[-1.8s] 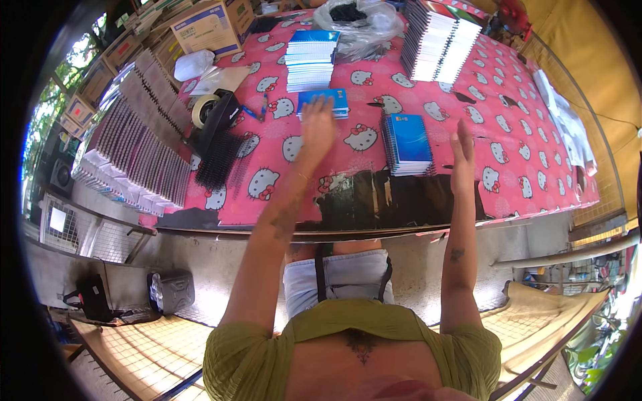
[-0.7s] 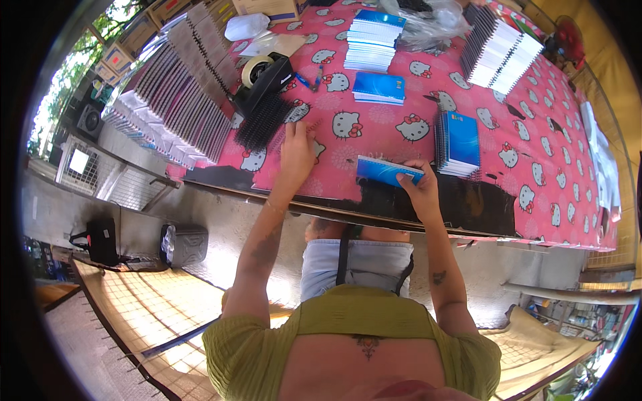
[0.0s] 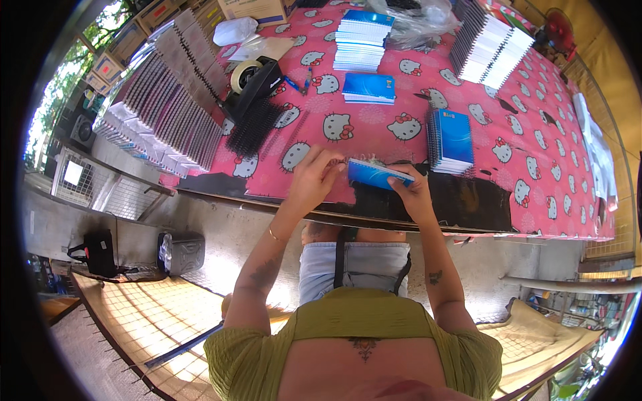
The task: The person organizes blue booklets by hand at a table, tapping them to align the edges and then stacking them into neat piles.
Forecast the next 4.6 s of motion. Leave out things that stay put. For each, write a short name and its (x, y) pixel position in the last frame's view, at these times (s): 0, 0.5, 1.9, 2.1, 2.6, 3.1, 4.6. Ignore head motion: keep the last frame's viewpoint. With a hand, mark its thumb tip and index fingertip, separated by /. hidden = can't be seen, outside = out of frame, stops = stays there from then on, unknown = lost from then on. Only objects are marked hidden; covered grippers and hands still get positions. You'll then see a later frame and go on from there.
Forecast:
blue booklet: (379, 174) (380, 179) (376, 181) (372, 181) (375, 183) (381, 183) (453, 134)
thin black spiral coil: (329, 158) (342, 155) (357, 165) (358, 166) hidden hidden hidden
left hand: (342, 166)/(342, 156) (364, 169)/(361, 140) (370, 192)/(367, 156) (380, 213)/(372, 178) (392, 202)/(380, 159) (387, 186)/(387, 168) (417, 120)/(428, 111)
right hand: (389, 180)/(388, 171) (393, 180)/(391, 173) (381, 185)/(376, 172) (380, 185)/(376, 173) (379, 191)/(375, 174) (380, 189)/(379, 174) (470, 168)/(491, 147)

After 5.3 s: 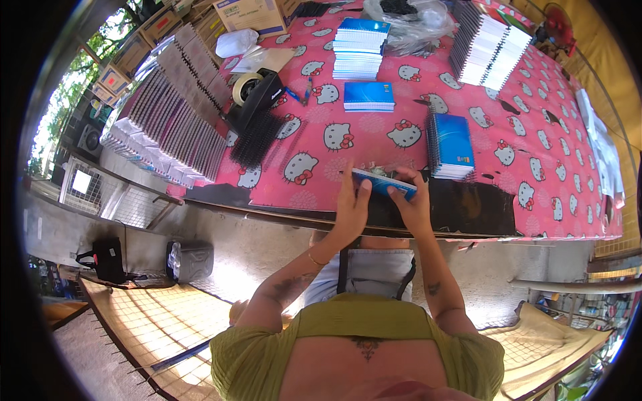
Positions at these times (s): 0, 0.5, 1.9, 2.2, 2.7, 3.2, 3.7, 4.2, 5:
blue booklet: (384, 184) (386, 181) (386, 192) (388, 193) (384, 192) (380, 190) (372, 190) (367, 190) (389, 199)
thin black spiral coil: hidden (329, 165) hidden hidden hidden hidden (361, 176) (363, 180) (364, 182)
left hand: (366, 180)/(359, 160) (337, 170)/(340, 159) (377, 180)/(360, 141) (385, 191)/(372, 149) (381, 180)/(377, 157) (388, 207)/(374, 165) (396, 221)/(382, 179) (397, 239)/(391, 198) (393, 196)/(397, 189)
right hand: (391, 188)/(398, 173) (393, 187)/(390, 175) (393, 194)/(391, 182) (393, 195)/(390, 181) (389, 194)/(386, 180) (387, 195)/(384, 181) (385, 197)/(383, 182) (385, 196)/(381, 181) (414, 199)/(411, 191)

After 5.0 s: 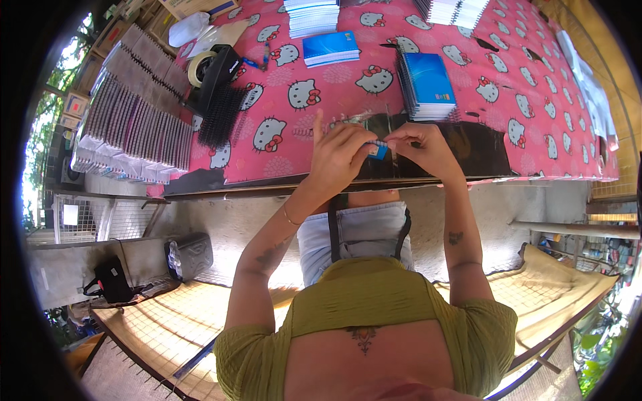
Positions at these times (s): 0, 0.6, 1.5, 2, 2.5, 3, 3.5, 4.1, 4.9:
blue booklet: (367, 150) (421, 98) (429, 77) stops
blue booklet: (330, 45) (330, 45) (329, 44) (357, 128) (352, 129) (353, 135) (351, 144) (360, 146) (365, 152)
thin black spiral coil: (336, 136) (444, 88) hidden hidden hidden hidden hidden hidden hidden
left hand: (370, 147)/(372, 138) (410, 84)/(416, 59) (319, 59)/(327, 47) (256, 102)/(251, 99) (310, 127)/(310, 118) (316, 129)/(316, 117) (333, 136)/(329, 125) (339, 134)/(333, 108) (363, 162)/(340, 120)
right hand: (394, 147)/(388, 138) (428, 111)/(436, 85) (405, 104)/(418, 73) (373, 133)/(379, 110) (365, 135)/(360, 123) (366, 136)/(362, 126) (371, 142)/(365, 131) (368, 148)/(364, 134) (369, 150)/(365, 134)

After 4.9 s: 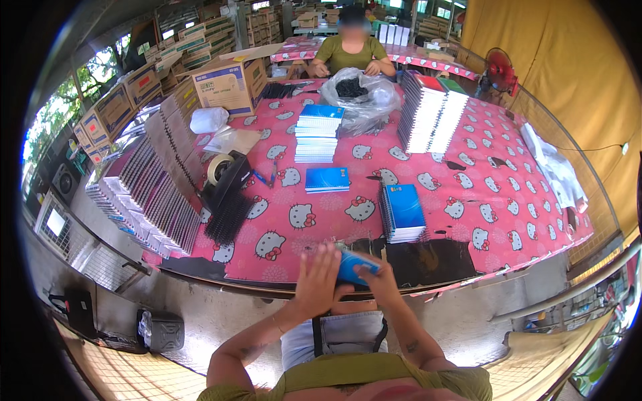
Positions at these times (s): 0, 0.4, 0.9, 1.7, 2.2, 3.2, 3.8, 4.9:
blue booklet: (353, 268) (349, 267) (346, 261) (336, 262) (343, 266) (383, 192) (407, 206) (410, 206)
blue booklet: (327, 178) (327, 178) (327, 178) (327, 178) (327, 178) (327, 178) (327, 178) (353, 251)
left hand: (350, 276)/(335, 241) (358, 271)/(338, 235) (354, 271)/(349, 245) (361, 287)/(350, 252) (351, 267)/(353, 258) (369, 212)/(379, 204) (391, 217)/(397, 213) (313, 235)/(300, 214)
right hand: (356, 267)/(353, 254) (352, 269)/(348, 256) (350, 266)/(346, 256) (346, 267)/(342, 254) (355, 269)/(353, 255) (412, 230)/(425, 210) (413, 231)/(423, 211) (357, 256)/(358, 246)

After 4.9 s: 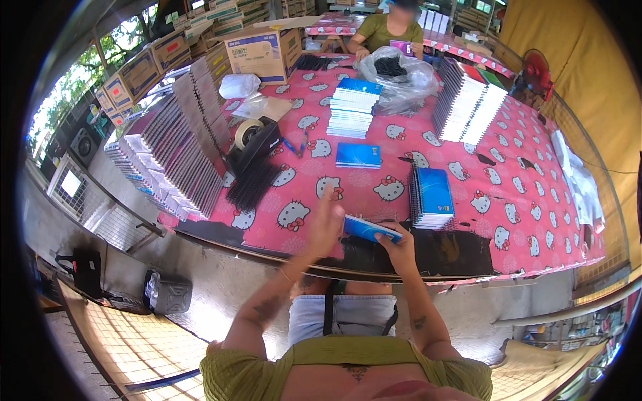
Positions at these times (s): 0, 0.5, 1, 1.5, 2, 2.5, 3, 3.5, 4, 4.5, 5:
blue booklet: (371, 231) (366, 231) (363, 230) (369, 235) (372, 241) (374, 240) (382, 235) (368, 233) (357, 234) (355, 237) (366, 244)
thin black spiral coil: hidden hidden (320, 221) (335, 217) (330, 217) (347, 216) (348, 216) (349, 215) (346, 222) (348, 225) (349, 230)
left hand: (333, 209)/(322, 187) (298, 200)/(299, 192) (331, 222)/(331, 209) (346, 228)/(345, 220) (363, 248)/(354, 215) (362, 259)/(356, 225) (374, 260)/(368, 222) (377, 257)/(367, 220) (372, 273)/(366, 237) (379, 263)/(372, 228) (373, 241)/(374, 234)
right hand: (375, 236)/(377, 226) (372, 238)/(371, 228) (371, 235)/(370, 225) (378, 238)/(376, 230) (379, 241)/(379, 233) (380, 240)/(380, 232) (380, 238)/(380, 227) (372, 241)/(369, 231) (367, 242)/(364, 231) (364, 246)/(361, 235) (389, 242)/(386, 234)

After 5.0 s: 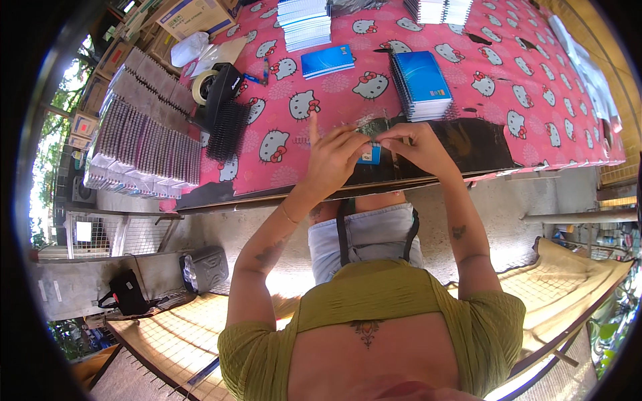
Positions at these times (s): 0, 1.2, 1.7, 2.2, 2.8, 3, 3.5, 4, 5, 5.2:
blue booklet: (359, 153) (429, 75) stops
blue booklet: (327, 60) (327, 60) (330, 57) (362, 141) (362, 135) (360, 135) (363, 145) (366, 151) (362, 145) (357, 144)
thin black spiral coil: hidden hidden hidden hidden (245, 114) (296, 138) (309, 135) (332, 129) (344, 128) (340, 130)
left hand: (367, 147)/(366, 139) (418, 55)/(418, 45) (318, 78)/(324, 65) (253, 124)/(248, 119) (255, 125)/(254, 107) (307, 140)/(308, 126) (323, 140)/(322, 126) (346, 140)/(336, 111) (373, 173)/(352, 131) (374, 170)/(355, 128)
right hand: (386, 145)/(380, 136) (433, 76)/(442, 57) (385, 129)/(385, 104) (374, 143)/(376, 133) (369, 142)/(363, 128) (369, 143)/(362, 129) (371, 148)/(364, 136) (375, 151)/(369, 139) (368, 152)/(362, 138) (365, 152)/(359, 137)

